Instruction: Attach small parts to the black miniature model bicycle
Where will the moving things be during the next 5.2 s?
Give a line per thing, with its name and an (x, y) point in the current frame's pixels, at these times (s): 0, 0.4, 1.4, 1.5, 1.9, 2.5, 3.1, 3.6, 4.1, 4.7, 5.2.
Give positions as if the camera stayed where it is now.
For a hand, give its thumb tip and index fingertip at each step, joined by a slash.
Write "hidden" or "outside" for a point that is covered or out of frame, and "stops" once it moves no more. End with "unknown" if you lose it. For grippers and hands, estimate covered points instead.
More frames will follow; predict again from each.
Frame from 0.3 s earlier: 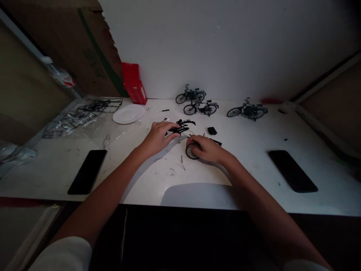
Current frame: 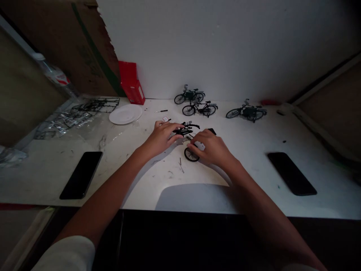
black miniature model bicycle: (179, 129) (183, 136) (181, 139) (182, 138) (182, 140) (175, 132) (179, 133) (181, 137) (180, 140) stops
miniature spoked bicycle wheel: (192, 154) (192, 154) (192, 154) (192, 154) (192, 154) (192, 154) (190, 154) (190, 137) (189, 136) (187, 137) (186, 135)
left hand: (182, 136)/(184, 129) (184, 142)/(187, 132) (182, 143)/(184, 142) (183, 142)/(185, 141) (186, 143)/(188, 141) (180, 134)/(181, 133) (180, 138)/(182, 137) (183, 142)/(186, 142) (184, 141)/(186, 142) (183, 140)/(187, 140) (185, 137)/(179, 135)
right hand: (189, 145)/(191, 145) (192, 140)/(186, 140) (194, 141)/(191, 142) (195, 139)/(191, 141) (195, 139)/(190, 142) (194, 144)/(204, 147) (191, 157)/(192, 148) (193, 138)/(194, 136) (191, 137)/(191, 134) (190, 140)/(184, 126) (188, 144)/(193, 129)

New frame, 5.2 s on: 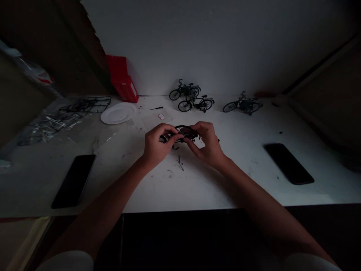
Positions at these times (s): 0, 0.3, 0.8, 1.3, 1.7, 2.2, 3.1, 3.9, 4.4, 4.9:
black miniature model bicycle: (178, 137) (179, 138) (181, 148) (183, 149) (183, 148) (183, 149) (185, 149) (185, 143) stops
left hand: (183, 134)/(177, 132) (183, 135)/(181, 129) (184, 132)/(180, 132) (186, 131)/(182, 134) (184, 131)/(180, 136) (186, 134)/(186, 133) (184, 130)/(182, 134) (180, 128)/(179, 131) (182, 130)/(178, 127) (182, 130)/(177, 132)
right hand: (186, 141)/(191, 124) (188, 141)/(182, 126) (185, 141)/(185, 132) (185, 138)/(187, 135) (185, 136)/(186, 137) (188, 134)/(188, 136) (190, 130)/(192, 121) (188, 133)/(188, 128) (185, 136)/(184, 131) (186, 137)/(183, 131)

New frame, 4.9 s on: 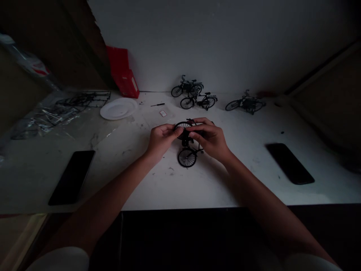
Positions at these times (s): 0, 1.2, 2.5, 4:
black miniature model bicycle: (190, 142) (190, 129) (192, 128) (187, 118)
miniature spoked bicycle wheel: (183, 130) (180, 128) (182, 132) (174, 122)
left hand: (186, 127)/(180, 129) (185, 129)/(179, 126) (185, 131)/(184, 130) (176, 122)/(173, 122)
right hand: (190, 135)/(187, 129) (188, 135)/(182, 125) (191, 136)/(185, 131) (211, 116)/(207, 114)

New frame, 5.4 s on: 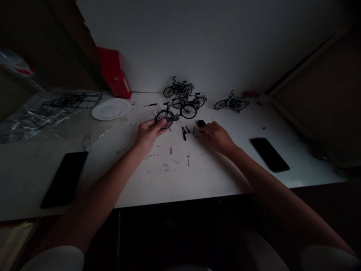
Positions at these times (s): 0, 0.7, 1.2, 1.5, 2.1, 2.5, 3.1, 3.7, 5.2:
miniature spoked bicycle wheel: (164, 119) (165, 120) (166, 120) (165, 120) (166, 122) (167, 122) (167, 122) (168, 121) (173, 123)
left hand: (166, 119)/(165, 119) (168, 120)/(166, 120) (168, 120)/(166, 120) (168, 120)/(166, 120) (169, 121)/(167, 121) (170, 122)/(168, 121) (169, 122)/(168, 121) (172, 124)/(170, 121) (175, 127)/(175, 127)
right hand: (202, 132)/(199, 131) (198, 130)/(196, 130) (198, 132)/(199, 134) (199, 133)/(199, 134) (202, 132)/(202, 135) (194, 135)/(196, 132) (204, 133)/(203, 135) (196, 125)/(198, 132) (174, 125)/(177, 132)

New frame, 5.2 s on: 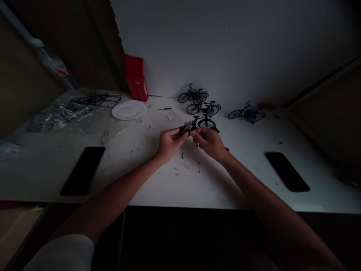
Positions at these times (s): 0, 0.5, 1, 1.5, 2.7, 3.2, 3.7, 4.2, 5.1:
left hand: (190, 132)/(189, 132) (191, 133)/(190, 132) (191, 131)/(189, 131) (191, 132)/(188, 133) (193, 136)/(191, 135) (195, 137)/(194, 136) (195, 138)/(194, 137) (194, 136)/(193, 138) (193, 136)/(193, 136)
right hand: (190, 131)/(191, 138) (193, 131)/(194, 139) (194, 130)/(193, 133) (192, 134)/(192, 134) (192, 138)/(190, 133) (192, 139)/(191, 134) (192, 139)/(192, 135) (192, 138)/(191, 135) (193, 131)/(193, 132)

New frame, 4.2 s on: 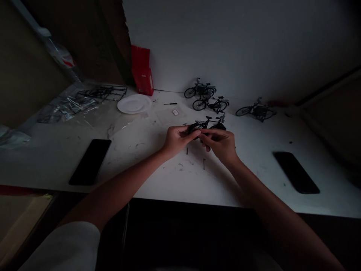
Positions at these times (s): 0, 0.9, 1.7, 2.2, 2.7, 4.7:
black miniature model bicycle: (206, 126) (205, 125) (206, 125) (198, 125) (202, 126) (197, 117)
left hand: (201, 132)/(199, 134) (200, 131)/(200, 132) (201, 134)/(198, 136) (198, 129)/(195, 132) (196, 127)/(194, 128) (191, 122)/(188, 129)
right hand: (199, 134)/(198, 131) (201, 126)/(199, 128) (201, 128)/(200, 131) (195, 120)/(197, 122) (106, 148)/(103, 151) (175, 125)/(169, 120)

